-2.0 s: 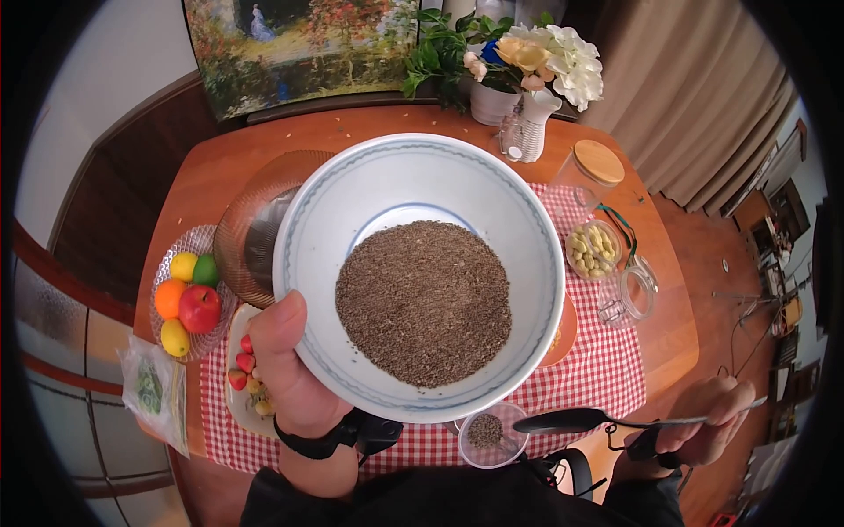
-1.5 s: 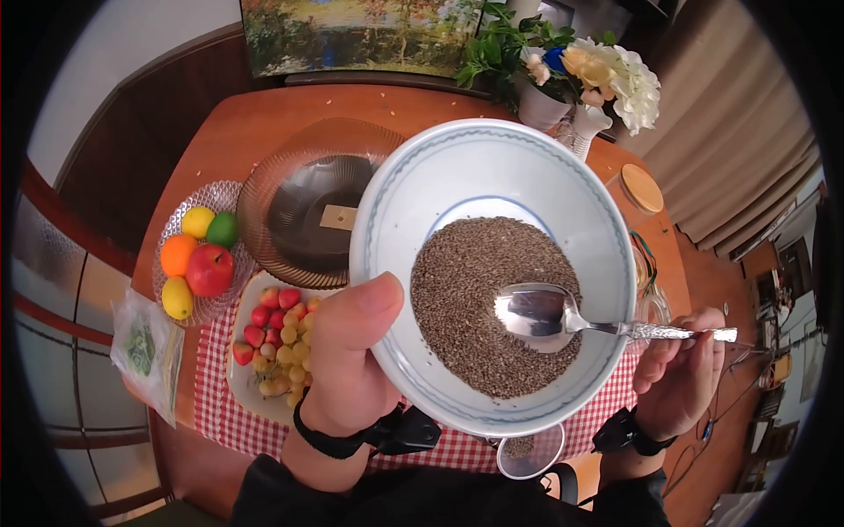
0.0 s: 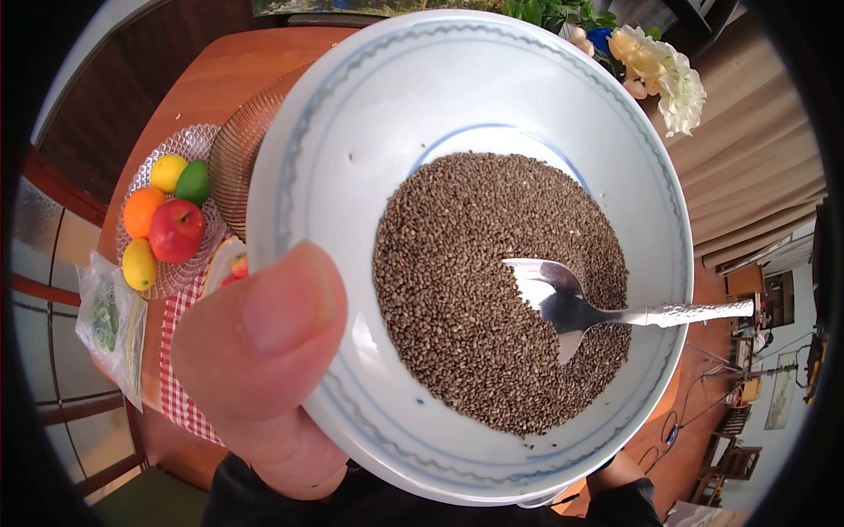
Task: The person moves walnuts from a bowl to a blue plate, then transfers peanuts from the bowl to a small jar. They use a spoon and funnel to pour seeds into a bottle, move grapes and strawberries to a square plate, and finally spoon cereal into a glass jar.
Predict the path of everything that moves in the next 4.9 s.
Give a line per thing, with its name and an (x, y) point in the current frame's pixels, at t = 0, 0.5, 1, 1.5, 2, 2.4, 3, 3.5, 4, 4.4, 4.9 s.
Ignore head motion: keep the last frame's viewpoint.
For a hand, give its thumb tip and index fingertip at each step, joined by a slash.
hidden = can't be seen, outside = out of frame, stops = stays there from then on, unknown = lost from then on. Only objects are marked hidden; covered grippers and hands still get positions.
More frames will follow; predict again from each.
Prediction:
white bowl with blue rim pattern, holding seeds: (472, 258) (480, 262) (475, 256) (478, 257) (483, 258) (489, 263) (485, 253) (495, 265) (522, 282) (569, 309) (527, 297)
metal spoon with patterned handle: (613, 315) (615, 320) (608, 314) (608, 317) (611, 320) (614, 327) (604, 317) (614, 330) (634, 337) (666, 364) (644, 357)
left hand: (283, 299)/(296, 256) (312, 331)/(335, 298) (369, 370)/(374, 317) (391, 392)/(399, 335) (401, 408)/(417, 340) (412, 406)/(430, 333) (420, 376)/(453, 312) (394, 373)/(436, 299) (284, 330)/(342, 231) (267, 348)/(428, 206) (258, 334)/(314, 279)
right hand: (531, 414)/(521, 404) (527, 419)/(521, 401) (523, 403)/(517, 389) (526, 394)/(518, 383) (529, 384)/(520, 376) (527, 381)/(518, 374) (525, 373)/(515, 371) (538, 349)/(525, 348) (611, 481)/(606, 483) (593, 490)/(592, 488) (603, 439)/(609, 432)

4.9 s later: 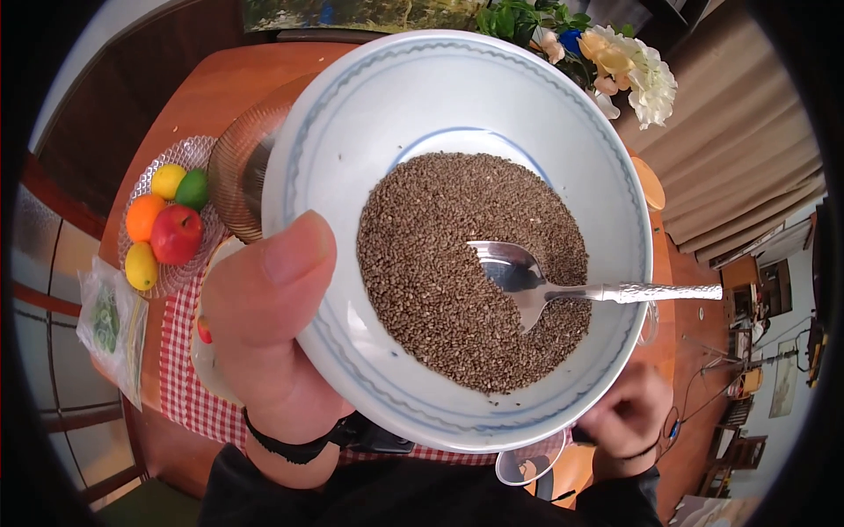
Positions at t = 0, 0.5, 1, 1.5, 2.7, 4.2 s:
white bowl with blue rim pattern, holding seeds: (458, 242) (423, 228) (422, 230) (430, 227) (420, 226) (419, 225)
metal spoon with patterned handle: (575, 291) (542, 268) (543, 267) (547, 268) (537, 268) (529, 264)
left hand: (252, 272)/(295, 229) (238, 274)/(269, 236) (217, 239)/(251, 199) (241, 270)/(275, 226) (250, 282)/(293, 234) (264, 289)/(316, 230)
right hand: (580, 411)/(585, 402) (510, 365)/(501, 354) (509, 366)/(503, 357) (511, 345)/(507, 338) (507, 366)/(509, 362) (508, 358)/(516, 361)

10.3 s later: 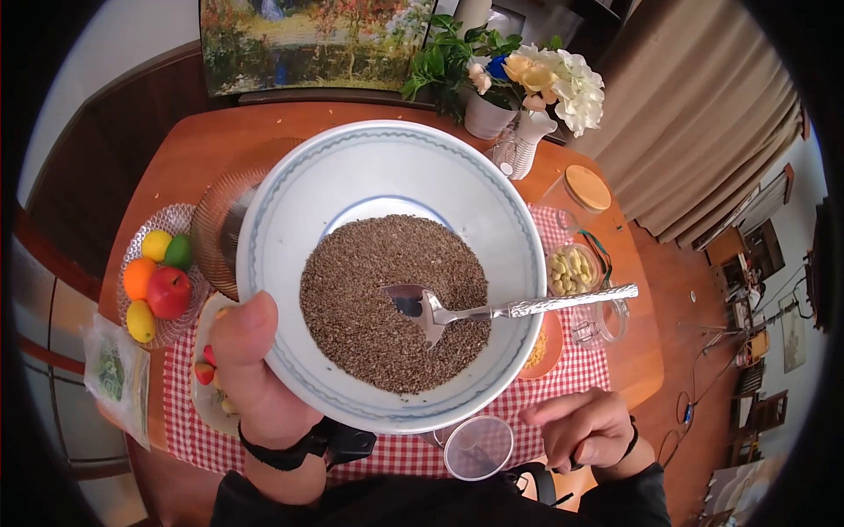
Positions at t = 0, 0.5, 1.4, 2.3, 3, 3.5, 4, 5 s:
white bowl with blue rim pattern, holding seeds: (392, 277) (422, 283) (437, 297) (436, 299) (432, 299) (434, 300) (438, 307) (424, 301)
metal spoon with patterned handle: (491, 311) (528, 327) (536, 347) (592, 313) (539, 348) (535, 352) (564, 393) (549, 441)
left hand: (215, 314)/(307, 231) (271, 327)/(350, 238) (258, 330)/(350, 250) (304, 334)/(374, 252) (305, 334)/(377, 255) (297, 335)/(374, 251) (286, 344)/(366, 252) (231, 325)/(315, 243)
right hand: (571, 452)/(551, 458) (517, 460)/(501, 454) (580, 397)/(579, 353) (709, 372)/(689, 350) (662, 322)/(640, 328) (662, 329)/(638, 332) (685, 356)/(662, 361) (654, 413)/(634, 416)

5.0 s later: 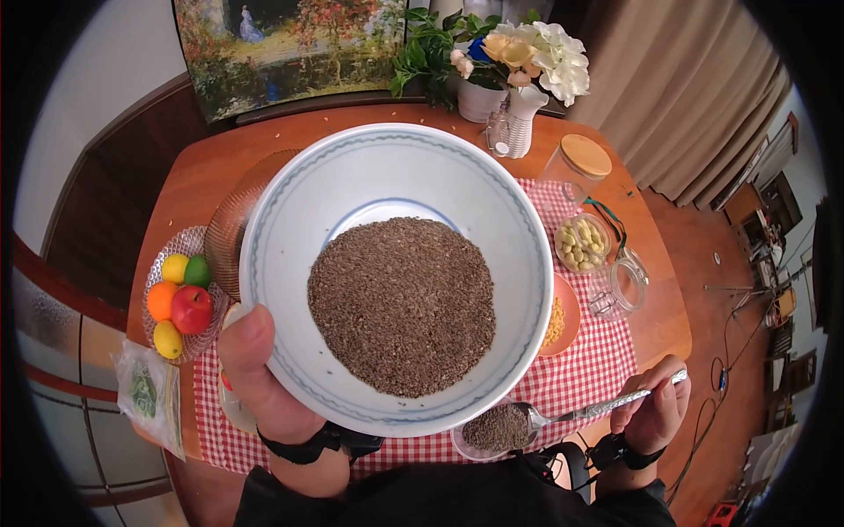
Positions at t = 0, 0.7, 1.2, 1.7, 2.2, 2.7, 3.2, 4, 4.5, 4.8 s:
white bowl with blue rim pattern, holding seeds: (397, 279) (394, 279) (385, 277) (387, 277) (387, 276) (381, 276) (379, 278) (392, 282) (398, 282) (402, 281)
metal spoon with patterned handle: (562, 418) (566, 410) (564, 402) (574, 407) (595, 408) (600, 416) (638, 410) (576, 323) (520, 336) (527, 329)
left hand: (225, 315)/(295, 239) (229, 319)/(299, 240) (219, 314)/(282, 242) (226, 320)/(296, 238) (224, 319)/(293, 240) (216, 314)/(278, 241) (210, 319)/(278, 243) (263, 327)/(324, 245) (271, 332)/(337, 254) (268, 327)/(340, 243)
right hand: (670, 381)/(650, 386) (676, 379)/(655, 382) (675, 373)/(655, 375) (688, 386)/(662, 385) (700, 414)/(688, 407) (720, 405)/(700, 401) (753, 376)/(733, 381) (724, 281)/(690, 290) (644, 312)/(609, 311) (663, 304)/(631, 303)

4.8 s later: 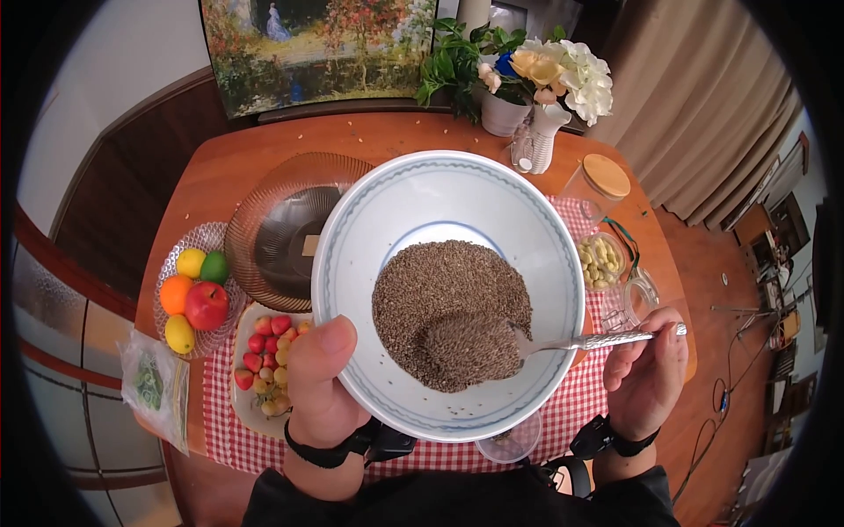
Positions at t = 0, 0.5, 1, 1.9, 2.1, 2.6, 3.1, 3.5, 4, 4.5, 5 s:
white bowl with blue rim pattern, holding seeds: (448, 295) (454, 297) (452, 296) (438, 286) (422, 281) (427, 284) (430, 285) (430, 285) (425, 284) (359, 292) (283, 277)
metal spoon with patterned handle: (551, 344) (564, 331) (565, 341) (606, 403) (594, 415) (581, 421) (583, 420) (592, 422) (628, 420) (543, 294) (306, 285)
left hand: (315, 335)/(384, 253) (327, 332)/(392, 252) (323, 326)/(392, 251) (286, 313)/(361, 244) (260, 308)/(340, 239) (259, 310)/(341, 243) (264, 312)/(346, 241) (272, 310)/(341, 243) (268, 314)/(342, 237) (259, 307)/(320, 251) (238, 293)/(276, 250)
right hand: (677, 325)/(648, 323) (687, 316)/(661, 315) (689, 315)/(662, 316) (715, 367)/(694, 373) (706, 379)/(683, 387) (686, 395)/(664, 396) (691, 400)/(667, 400) (700, 413)/(674, 408) (733, 427)/(719, 421) (695, 284)/(664, 277) (552, 324)/(541, 306)

